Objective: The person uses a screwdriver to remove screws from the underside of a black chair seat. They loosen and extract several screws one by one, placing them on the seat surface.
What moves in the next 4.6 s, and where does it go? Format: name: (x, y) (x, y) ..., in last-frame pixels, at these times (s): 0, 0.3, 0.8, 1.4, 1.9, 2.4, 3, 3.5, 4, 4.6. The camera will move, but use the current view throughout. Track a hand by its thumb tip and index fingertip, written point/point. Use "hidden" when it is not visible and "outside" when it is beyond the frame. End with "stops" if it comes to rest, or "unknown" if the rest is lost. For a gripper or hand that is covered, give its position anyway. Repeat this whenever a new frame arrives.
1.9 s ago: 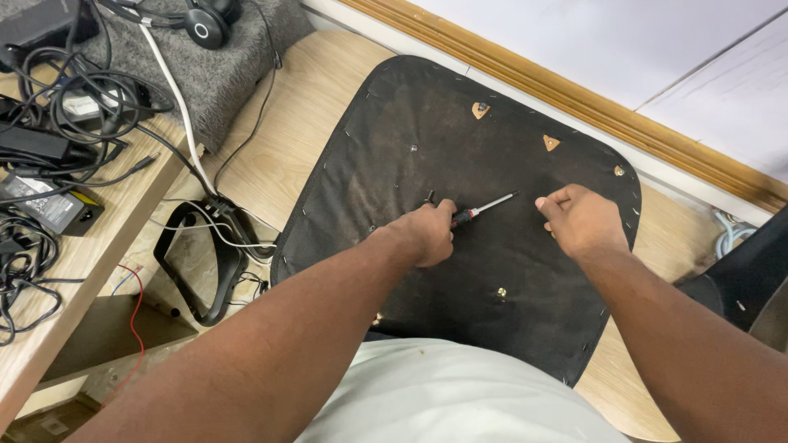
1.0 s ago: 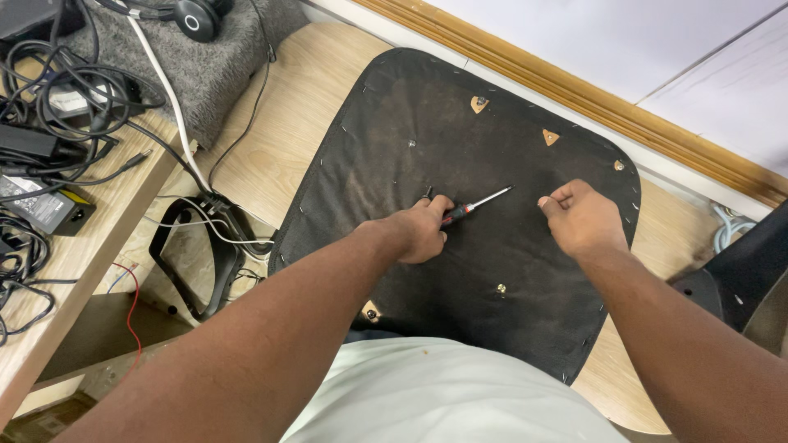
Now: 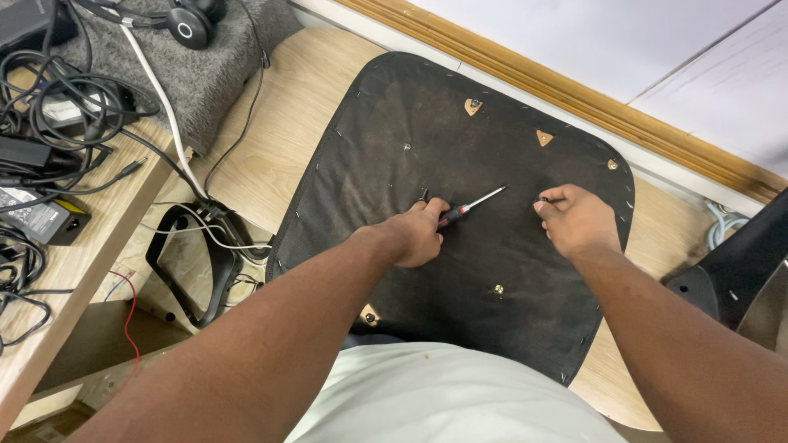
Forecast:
red and black screwdriver: (463, 209) (461, 208) (464, 209) (527, 201) (615, 190) (603, 199) (612, 170) stops
left hand: (435, 236)/(441, 210) (434, 236)/(440, 209) (434, 237)/(441, 210) (533, 213)/(524, 197) (556, 212)/(547, 190) (541, 223)/(549, 195) (541, 201)/(542, 186) (537, 207)/(545, 192) (535, 214)/(545, 186) (531, 222)/(544, 185)
right hand: (540, 208)/(543, 205) (537, 206)/(538, 199) (535, 206)/(544, 203) (525, 220)/(515, 179) (590, 187)/(607, 183) (628, 188)/(656, 169) (640, 153)/(669, 130) (629, 145)/(657, 122) (624, 147)/(648, 125) (632, 142)/(667, 125)

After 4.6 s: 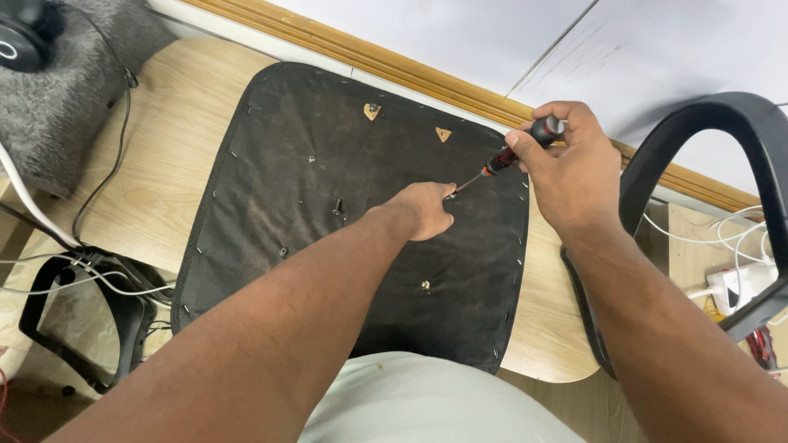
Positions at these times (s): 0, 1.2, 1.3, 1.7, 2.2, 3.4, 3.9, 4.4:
red and black screwdriver: (501, 161) (482, 159) (480, 155) (479, 154) (487, 158) (482, 159) (482, 162) (473, 161)
left hand: (443, 219)/(449, 184) (375, 245)/(399, 209) (373, 245)/(395, 210) (344, 242)/(367, 193) (350, 232)/(349, 205) (348, 231)/(353, 216) stops
right hand: (512, 138)/(536, 121) (495, 138)/(500, 104) (485, 131)/(498, 119) (484, 127)/(515, 122) (493, 129)/(519, 134) (493, 133)/(529, 109) (489, 140)/(507, 124) (476, 137)/(491, 127)

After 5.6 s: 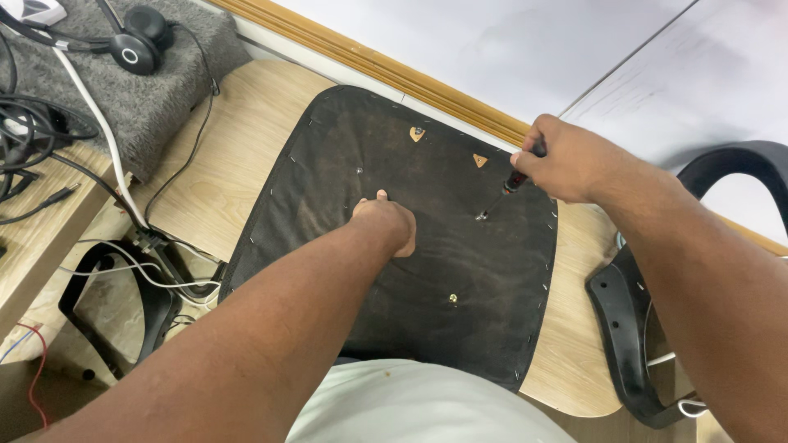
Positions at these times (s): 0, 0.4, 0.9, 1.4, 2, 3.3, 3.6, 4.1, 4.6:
red and black screwdriver: (515, 181) (503, 171) (516, 183) (519, 184) (517, 188) (521, 192) (517, 188) (524, 190) (531, 187)
right hand: (514, 160)/(533, 151) (488, 162)/(508, 154) (523, 165)/(529, 152) (536, 182)/(524, 158) (519, 188)/(525, 171) (527, 179)/(542, 159) (524, 184)/(540, 162) (537, 181)/(547, 172) (552, 175)/(585, 162)

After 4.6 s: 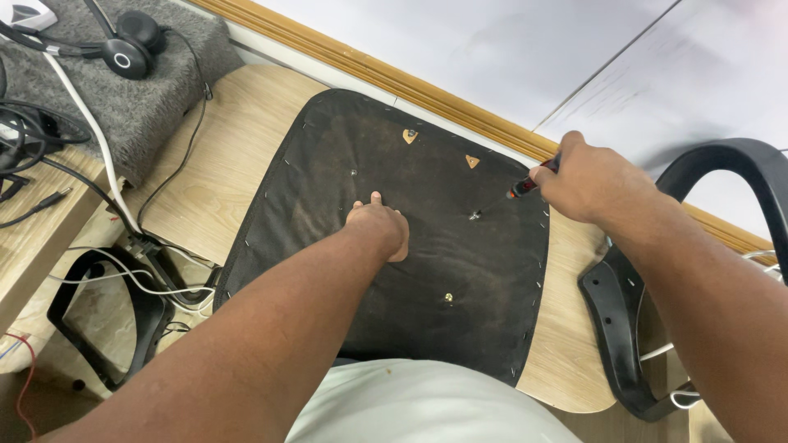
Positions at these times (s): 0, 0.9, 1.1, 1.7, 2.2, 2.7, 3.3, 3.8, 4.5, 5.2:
red and black screwdriver: (523, 187) (510, 181) (508, 181) (511, 192) (518, 189) (516, 189) (511, 176) (516, 180) (514, 179) (509, 179)
left hand: (380, 242)/(392, 216) (383, 243)/(388, 224) (383, 245)/(386, 227) (384, 243)/(384, 229) (418, 222)/(401, 213) (397, 238)/(397, 205) (393, 241)/(390, 226) (395, 233)/(391, 219) (395, 242)/(399, 220) (393, 245)/(402, 215)
right hand: (543, 174)/(575, 162) (518, 149)/(536, 142) (515, 162)/(528, 157) (510, 167)/(533, 169) (524, 162)/(543, 165) (523, 170)/(537, 165) (492, 168)/(515, 162) (497, 188)/(513, 185) (501, 185)/(511, 169) (495, 188)/(501, 169)

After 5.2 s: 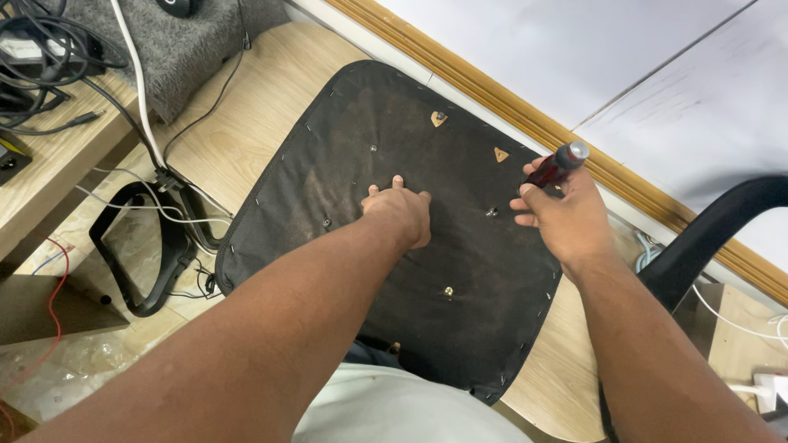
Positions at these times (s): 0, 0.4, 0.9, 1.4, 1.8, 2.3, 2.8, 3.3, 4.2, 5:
red and black screwdriver: (540, 177) (541, 179) (540, 190) (550, 199) (534, 198) (543, 183) (541, 179) (545, 174) (554, 184) (559, 177)
right hand: (523, 184)/(534, 165) (523, 190)/(531, 168) (518, 197)/(521, 183) (526, 201)/(529, 191) (511, 202)/(514, 190) (527, 186)/(525, 177) (519, 187)/(523, 174) (527, 183)/(539, 171) (529, 189)/(539, 185) (533, 177)/(541, 172)

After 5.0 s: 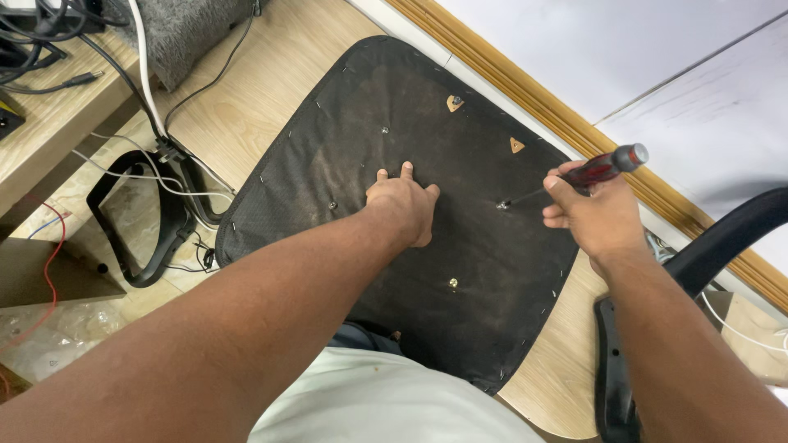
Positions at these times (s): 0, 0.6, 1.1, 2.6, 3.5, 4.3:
red and black screwdriver: (575, 178) (566, 172) (575, 178) (496, 169) (566, 169) (593, 190)
left hand: (404, 226)/(433, 188) (413, 226)/(433, 187) (412, 223)/(434, 187) (425, 140)/(438, 144) (409, 237)/(413, 189) (492, 227)/(513, 189)
right hand: (547, 177)/(556, 172) (539, 178)/(554, 173) (544, 181)/(556, 180) (494, 171)/(478, 178) (539, 172)/(543, 165) (567, 185)/(584, 178)

